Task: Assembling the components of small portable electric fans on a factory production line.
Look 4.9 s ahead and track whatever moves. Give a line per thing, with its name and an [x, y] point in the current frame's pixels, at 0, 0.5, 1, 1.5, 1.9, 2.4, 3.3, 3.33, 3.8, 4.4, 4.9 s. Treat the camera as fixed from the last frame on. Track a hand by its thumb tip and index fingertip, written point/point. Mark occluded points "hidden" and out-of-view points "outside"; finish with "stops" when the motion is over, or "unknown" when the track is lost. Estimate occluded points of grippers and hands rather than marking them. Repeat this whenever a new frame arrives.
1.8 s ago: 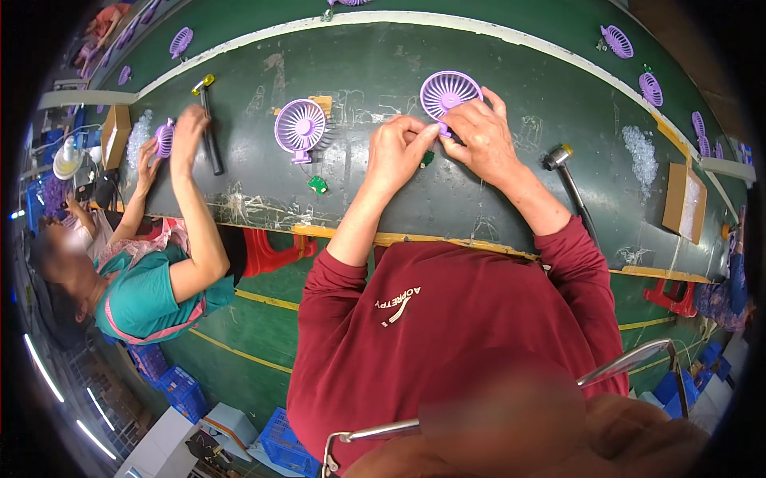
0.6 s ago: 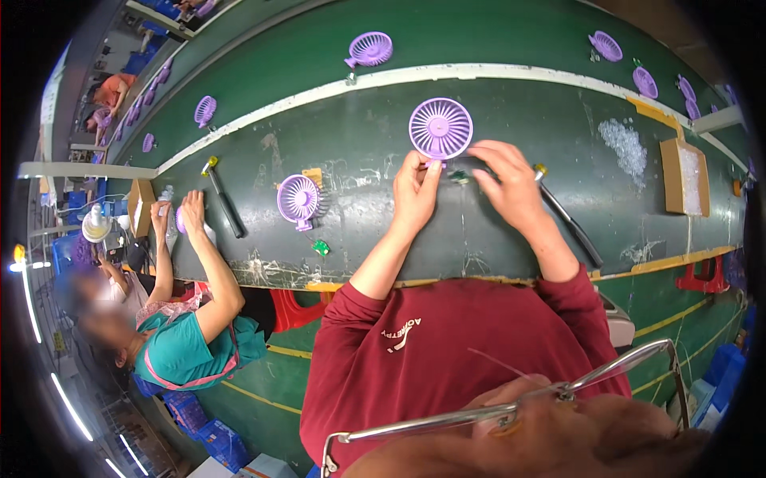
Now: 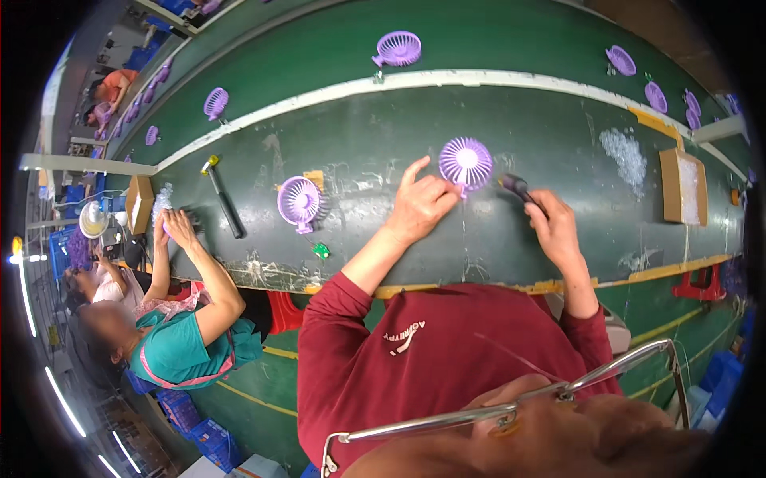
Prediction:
purple fan head with wired circuit board: [464, 164] [466, 163] [525, 140] [532, 137] [535, 137] [534, 137] [532, 138] [531, 138] [532, 138] [533, 139] [539, 140]
black-handled mallet with yellow tip: [535, 203] [528, 218] [540, 222] stops
left hand: [454, 197]/[452, 193] [456, 200]/[454, 195] [491, 144]/[486, 138] [497, 145]/[494, 141] [505, 152]/[504, 146] [510, 152]/[506, 148] stops
right hand: [526, 205]/[528, 197] [493, 211]/[490, 196] [601, 153]/[601, 148] [620, 133]/[619, 129] [548, 144]/[543, 134] [526, 149]/[519, 140] [525, 150]/[520, 144] [525, 150]/[520, 144] [526, 150]/[520, 143] [525, 153]/[521, 146] [526, 157]/[523, 151]

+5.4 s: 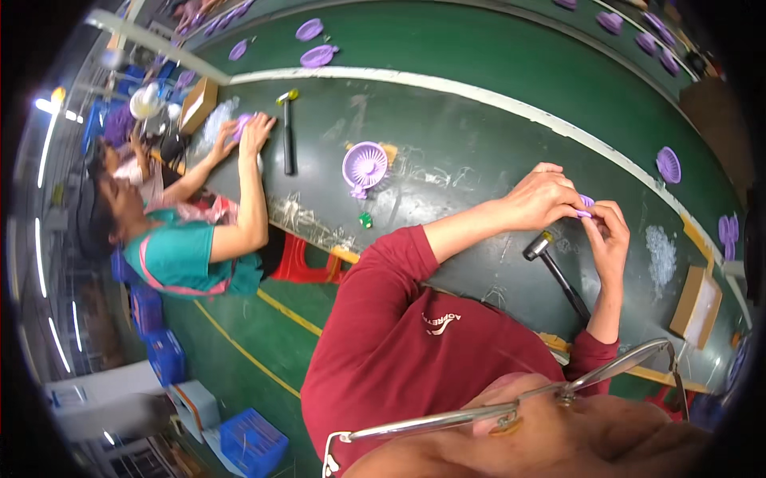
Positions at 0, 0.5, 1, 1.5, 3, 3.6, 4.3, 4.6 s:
purple fan head with wired circuit board: [583, 204] [586, 161] [683, 175] stops
purple fan head with wired circuit board: [365, 165] [365, 165] [407, 170] [514, 198] [499, 191] [500, 169] [500, 175] [505, 176]
left hand: [571, 215]/[575, 208] [503, 164]/[508, 141] [394, 171]/[395, 164] [484, 201]/[484, 176] [484, 219]/[485, 222] [500, 203]/[507, 204] [494, 202]/[500, 207] [497, 204]/[501, 208]
right hand: [580, 217]/[584, 209] [598, 161]/[598, 158] [553, 250]/[561, 234] [498, 222]/[503, 211] [489, 230]/[491, 213] [501, 219]/[513, 204] [517, 214]/[517, 209] [518, 215]/[521, 206]

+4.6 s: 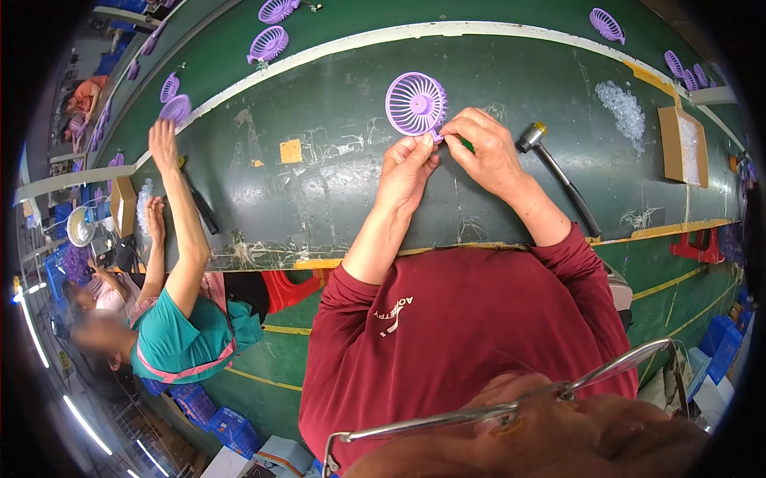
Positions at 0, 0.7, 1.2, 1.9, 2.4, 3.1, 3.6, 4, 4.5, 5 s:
purple fan head with wired circuit board: [415, 104] [428, 123] [500, 87] [601, 105] [597, 108] [591, 107] [586, 108] [575, 19] outside outside
purple fan head with wired circuit board: [276, 10] [276, 10] [276, 10] [276, 10] [276, 10] [276, 10] [276, 10] [276, 10] outside [407, 11]
black-handled mallet with yellow tip: [561, 177] [505, 156] [537, 180] stops
left hand: [424, 136]/[431, 138] [427, 156]/[430, 154] [441, 118]/[441, 112] [504, 107]/[502, 100] [519, 124]/[520, 115] [524, 124]/[523, 117] [513, 117]/[515, 108] [488, 120]/[491, 105] [519, 159]/[523, 146] [439, 102]/[447, 99]
right hand: [451, 137]/[449, 126] [488, 151]/[485, 137] [497, 176]/[494, 164] [607, 127]/[611, 125] [557, 122]/[552, 113] [534, 128]/[529, 116] [537, 121]/[536, 114] [574, 38]/[571, 33] outside [436, 53]/[439, 32]

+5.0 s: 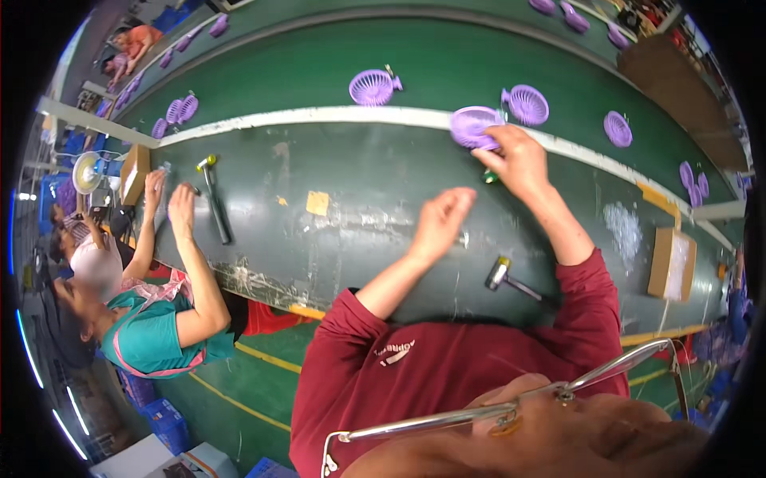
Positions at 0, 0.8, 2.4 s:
purple fan head with wired circuit board: [476, 127] [423, 211] [479, 234]
black-handled mallet with yellow tip: [527, 290] [527, 290] [514, 269]
left hand: [465, 199]/[472, 197] [433, 220]/[439, 221] [448, 252]/[453, 251]
right hand: [477, 151]/[486, 132] [454, 232]/[453, 218] [500, 267]/[499, 246]

